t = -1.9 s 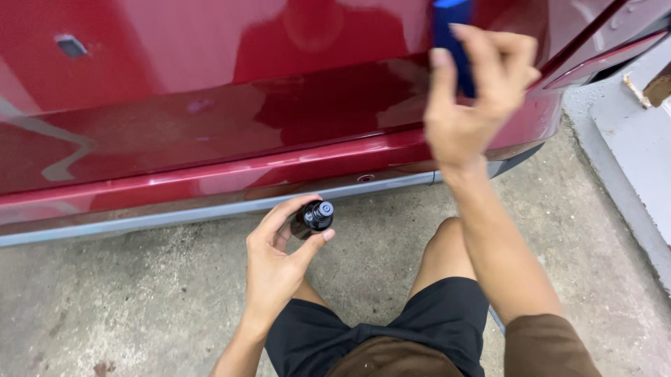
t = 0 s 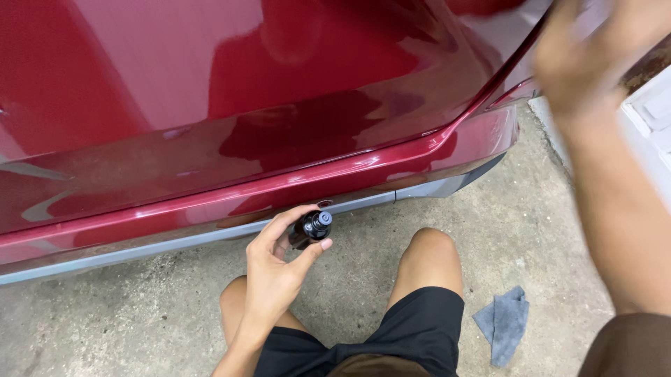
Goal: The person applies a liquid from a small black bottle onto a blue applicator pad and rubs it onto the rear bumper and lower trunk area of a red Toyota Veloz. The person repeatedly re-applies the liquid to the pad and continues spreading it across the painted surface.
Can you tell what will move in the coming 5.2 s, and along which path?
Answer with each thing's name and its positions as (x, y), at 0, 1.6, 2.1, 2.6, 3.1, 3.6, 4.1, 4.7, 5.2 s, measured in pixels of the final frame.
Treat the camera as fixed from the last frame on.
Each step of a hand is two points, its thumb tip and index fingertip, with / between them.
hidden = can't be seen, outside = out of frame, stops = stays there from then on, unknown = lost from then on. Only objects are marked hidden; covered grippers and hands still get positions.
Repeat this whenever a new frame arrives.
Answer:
small black bottle: (310, 228) (194, 285) (197, 277) (208, 273) (207, 278) (204, 285) (237, 265) (294, 254) (326, 271)
blue applicator pad: hidden hidden (112, 114) (183, 99) (254, 84) (189, 147) (391, 131) (385, 259) (379, 287)
left hand: (327, 242)/(316, 208) (216, 292)/(194, 263) (219, 284)/(199, 253) (229, 282)/(210, 249) (228, 289)/(210, 257) (224, 294)/(206, 263) (256, 277)/(242, 244) (312, 267)/(299, 234) (361, 293)/(364, 262)
right hand: (567, 1)/(547, 5) (184, 65)/(151, 65) (157, 112)/(144, 106) unknown

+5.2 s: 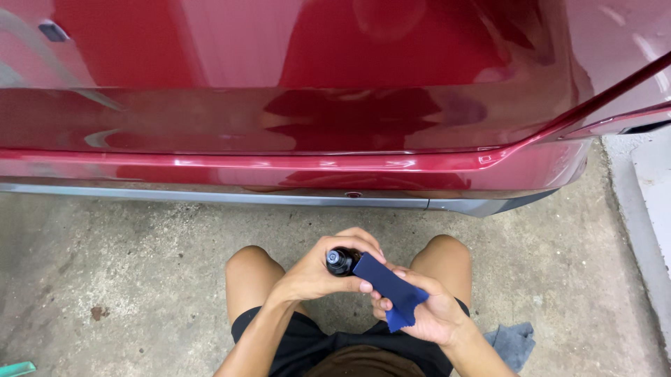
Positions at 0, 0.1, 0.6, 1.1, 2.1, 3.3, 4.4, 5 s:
small black bottle: (342, 262) (344, 259) (359, 253) (369, 249) (241, 256) (36, 235) (41, 254) (85, 257)
blue applicator pad: (390, 290) (393, 288) (399, 271) (414, 270) (287, 267) (112, 263) (129, 235) (209, 152)
left hand: (372, 292)/(383, 263) (374, 292)/(386, 263) (392, 282)/(395, 259) (406, 263)/(403, 251) (268, 260)/(271, 255) (35, 243)/(35, 215) (52, 272)/(52, 238) (97, 272)/(99, 243)
right hand: (400, 272)/(376, 269) (403, 271)/(378, 268) (421, 273)/(427, 256) (425, 272)/(435, 255) (297, 256)/(290, 245) (115, 258)/(125, 243) (133, 230)/(135, 217) (222, 160)/(204, 156)

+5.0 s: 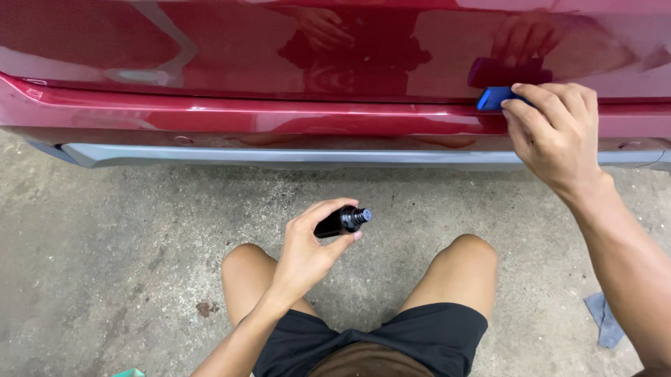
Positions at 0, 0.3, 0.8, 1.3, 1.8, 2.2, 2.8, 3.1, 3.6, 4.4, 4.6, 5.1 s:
small black bottle: (340, 221) (333, 222) (290, 229) (234, 243) (245, 242) (268, 237) (313, 229) (332, 235) (361, 262) (459, 359) (394, 329) (278, 302)
blue applicator pad: (504, 99) (501, 95) (316, 86) (160, 68) (214, 32) (290, 25) (391, 50) (411, 95) (521, 31) (520, 95) (422, 94) (212, 84)
left hand: (358, 236)/(355, 205) (353, 235)/(349, 204) (310, 241)/(304, 209) (257, 248)/(245, 218) (267, 250)/(258, 220) (289, 246)/(281, 216) (333, 242)/(327, 209) (356, 249)/(355, 219) unknown
right hand: (511, 109)/(511, 102) (506, 105)/(504, 102) (320, 97)/(305, 84) (168, 78)/(148, 61) (239, 62)/(226, 55) (316, 58)/(298, 51) (409, 73)/(397, 69) (428, 99)/(414, 92) (534, 40)/(528, 41) (530, 102)/(527, 100) (438, 102)/(427, 98) (227, 92)/(195, 76)

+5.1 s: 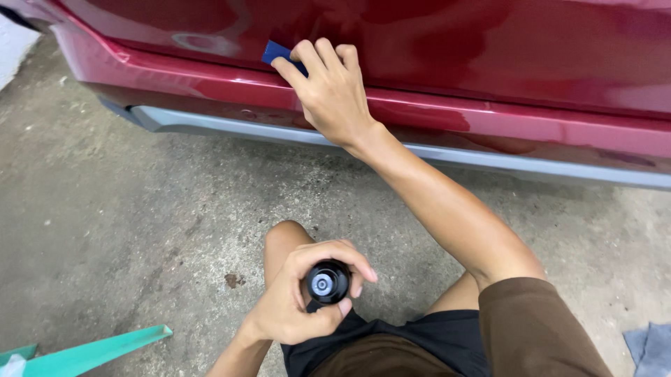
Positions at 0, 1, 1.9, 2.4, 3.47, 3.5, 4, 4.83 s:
small black bottle: (327, 284) (472, 222) (232, 179) (167, 164) (156, 154) (157, 155) (178, 166) (193, 177)
blue applicator pad: (285, 59) outside (299, 54) (168, 45) outside (228, 11) outside (160, 8)
left hand: (341, 309)/(369, 280) (490, 244)/(507, 221) (250, 196)/(257, 177) (189, 172)/(190, 152) (176, 164)/(179, 146) (176, 164)/(179, 146) (201, 171)/(202, 152) (217, 186)/(219, 167)
right hand: (297, 69)/(271, 49) outside (299, 65)/(293, 55) (186, 65)/(164, 48) (239, 33)/(222, 25) (244, 37)/(226, 29) (261, 8)/outside (175, 20)/(160, 2)

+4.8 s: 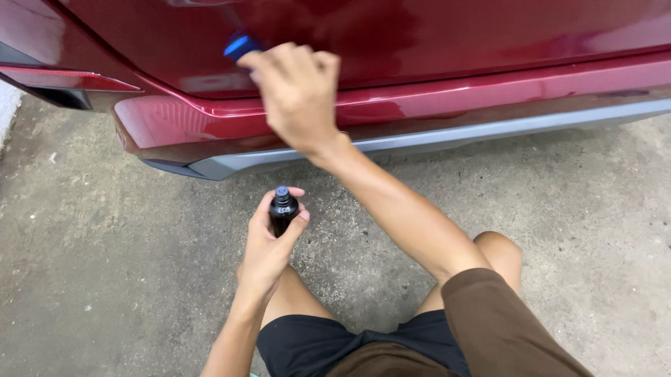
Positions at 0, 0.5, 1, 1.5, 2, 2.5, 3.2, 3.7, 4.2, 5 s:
small black bottle: (283, 213) (313, 206) (342, 205) (327, 197) (324, 187) (332, 196) (356, 197) (376, 139) (336, 156) (330, 159)
blue applicator pad: (247, 53) (540, 60) (457, 117) (382, 169) (360, 207) (361, 205) (457, 96) outside outside outside
left hand: (309, 215)/(304, 197) (337, 210)/(331, 191) (367, 211)/(363, 190) (345, 207)/(328, 165) (313, 206)/(329, 167) (325, 214)/(340, 177) (374, 211)/(363, 175) (396, 159)/(385, 113) (357, 169)/(342, 128) (350, 173)/(335, 130)
right hand: (260, 62)/(249, 47) (519, 44)/(545, 32) unknown

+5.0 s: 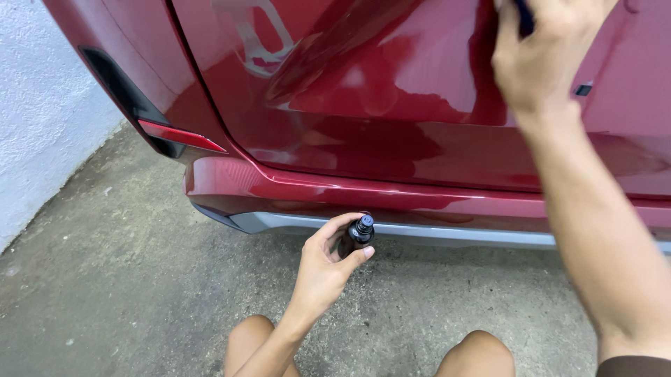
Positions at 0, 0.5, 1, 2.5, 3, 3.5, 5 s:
small black bottle: (355, 237) (367, 234) (378, 236) (420, 239) (507, 238) (514, 240) (527, 251)
blue applicator pad: (521, 15) (566, 7) (550, 15) hidden outside (561, 78) outside
left hand: (370, 251)/(364, 215) (382, 250)/(377, 218) (393, 252)/(388, 219) (435, 255)/(429, 222) (520, 258)/(518, 223) (531, 262)/(530, 224) (542, 271)/(540, 236)
right hand: (498, 32)/(484, 11) (543, 32)/(532, 35) (571, 52)/(562, 61) unknown

